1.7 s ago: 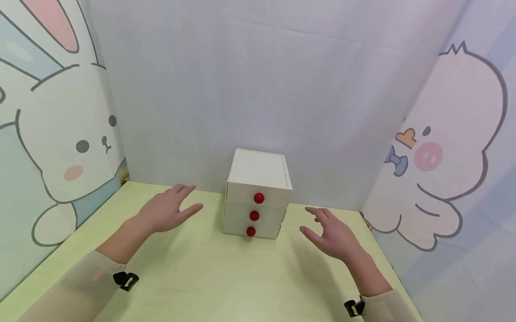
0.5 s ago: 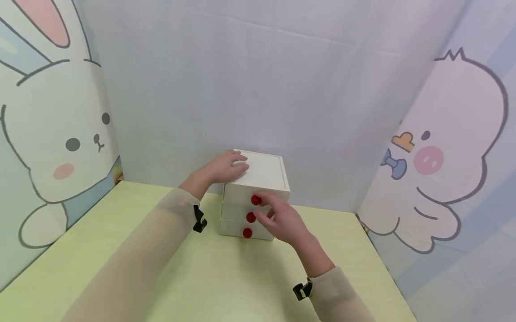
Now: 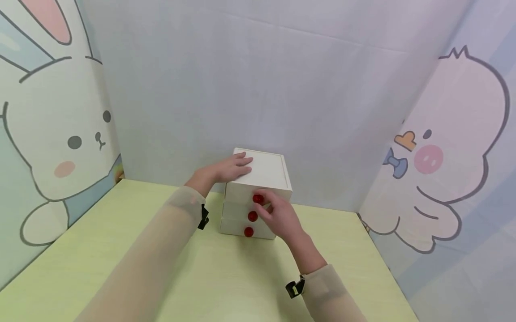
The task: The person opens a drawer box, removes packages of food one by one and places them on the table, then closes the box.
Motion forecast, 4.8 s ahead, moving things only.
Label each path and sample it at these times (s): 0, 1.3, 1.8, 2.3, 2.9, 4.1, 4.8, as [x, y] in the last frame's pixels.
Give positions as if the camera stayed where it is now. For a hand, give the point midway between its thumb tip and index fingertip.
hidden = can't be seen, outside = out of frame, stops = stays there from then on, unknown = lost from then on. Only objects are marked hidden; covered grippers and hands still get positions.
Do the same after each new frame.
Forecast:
white drawer with red knob: [257, 196] [256, 196] [256, 198] [256, 201] [255, 204] [260, 214] [260, 216]
right hand: [253, 202] [251, 204] [251, 204] [251, 208] [249, 214] [254, 227] [255, 230]

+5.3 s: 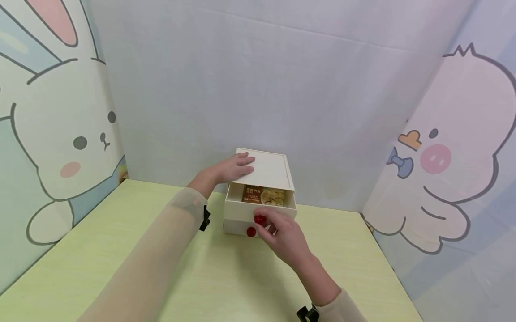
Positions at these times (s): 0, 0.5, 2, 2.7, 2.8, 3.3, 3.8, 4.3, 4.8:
white drawer with red knob: [260, 212] [267, 223] [267, 232] [268, 235] [268, 236] [268, 239] [269, 242] stops
right hand: [254, 224] [261, 236] [262, 247] [264, 252] [264, 253] [264, 257] [264, 261] [265, 264] [265, 265]

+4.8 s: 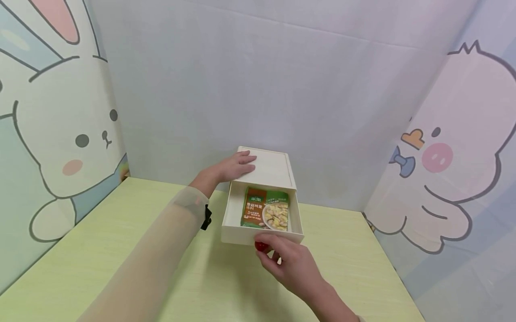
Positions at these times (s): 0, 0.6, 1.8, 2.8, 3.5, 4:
green and brown soup packet: [265, 209] [265, 209] [257, 208] [259, 199] [268, 187] [281, 185]
right hand: [257, 252] [268, 222] [259, 221] [263, 211] [277, 186] [292, 177]

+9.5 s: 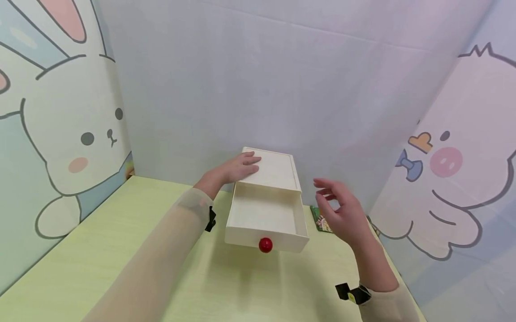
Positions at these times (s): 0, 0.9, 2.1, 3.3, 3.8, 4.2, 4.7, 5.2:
white drawer with red knob: [265, 236] [265, 236] [265, 235] [264, 219] [264, 212] [264, 207] [264, 201] [265, 198]
right hand: [319, 191] [287, 224] [259, 253] [258, 232] [258, 225] [258, 219] [258, 210] [259, 205]

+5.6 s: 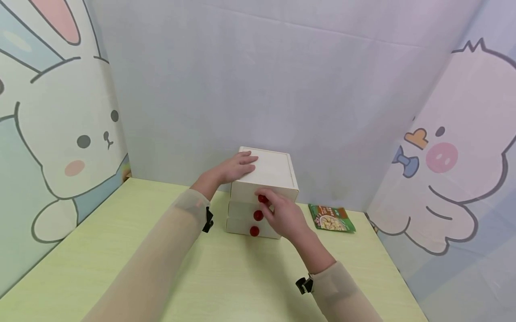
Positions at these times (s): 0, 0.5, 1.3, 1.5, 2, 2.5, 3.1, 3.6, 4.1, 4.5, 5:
white drawer with red knob: [257, 213] [257, 213] [257, 213] [257, 213] [257, 213] [257, 214] [257, 219] [256, 223] [257, 225] [257, 228] [256, 232]
right hand: [258, 202] [258, 202] [257, 221] [256, 222] [254, 221] [253, 223] [253, 229] [253, 232] [253, 236] [253, 240] [254, 244]

